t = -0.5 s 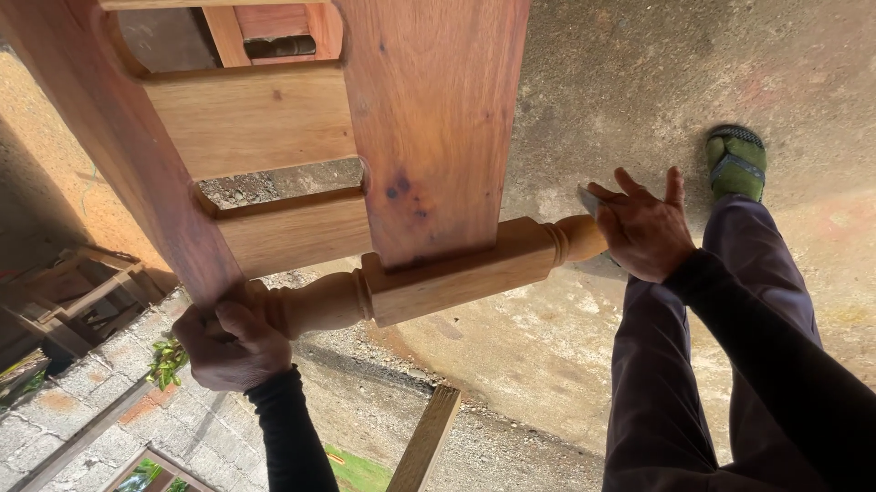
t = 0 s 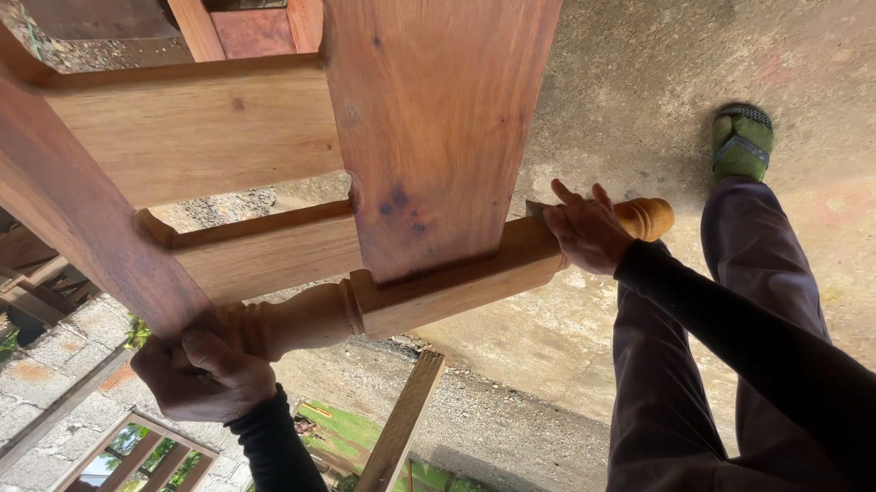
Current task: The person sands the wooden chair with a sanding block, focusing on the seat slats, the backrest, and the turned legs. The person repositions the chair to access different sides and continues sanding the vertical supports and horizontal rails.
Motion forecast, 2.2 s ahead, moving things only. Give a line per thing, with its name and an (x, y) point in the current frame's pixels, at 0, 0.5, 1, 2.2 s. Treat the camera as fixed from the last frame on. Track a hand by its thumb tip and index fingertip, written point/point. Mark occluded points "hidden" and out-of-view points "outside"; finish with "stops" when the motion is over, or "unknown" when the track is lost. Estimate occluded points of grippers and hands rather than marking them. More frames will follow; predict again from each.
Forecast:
wooden chair frame with turned leg: (335, 164) (352, 168) (366, 167) (382, 154)
gray sanding block: (543, 215) (534, 217) (566, 230) (560, 240)
left hand: (188, 325)/(186, 323) (192, 328)/(191, 330) (202, 321)/(202, 330) (233, 313)/(214, 309)
right hand: (547, 213)/(542, 220) (542, 219)/(548, 225) (568, 239)/(565, 252) (554, 257)/(541, 231)

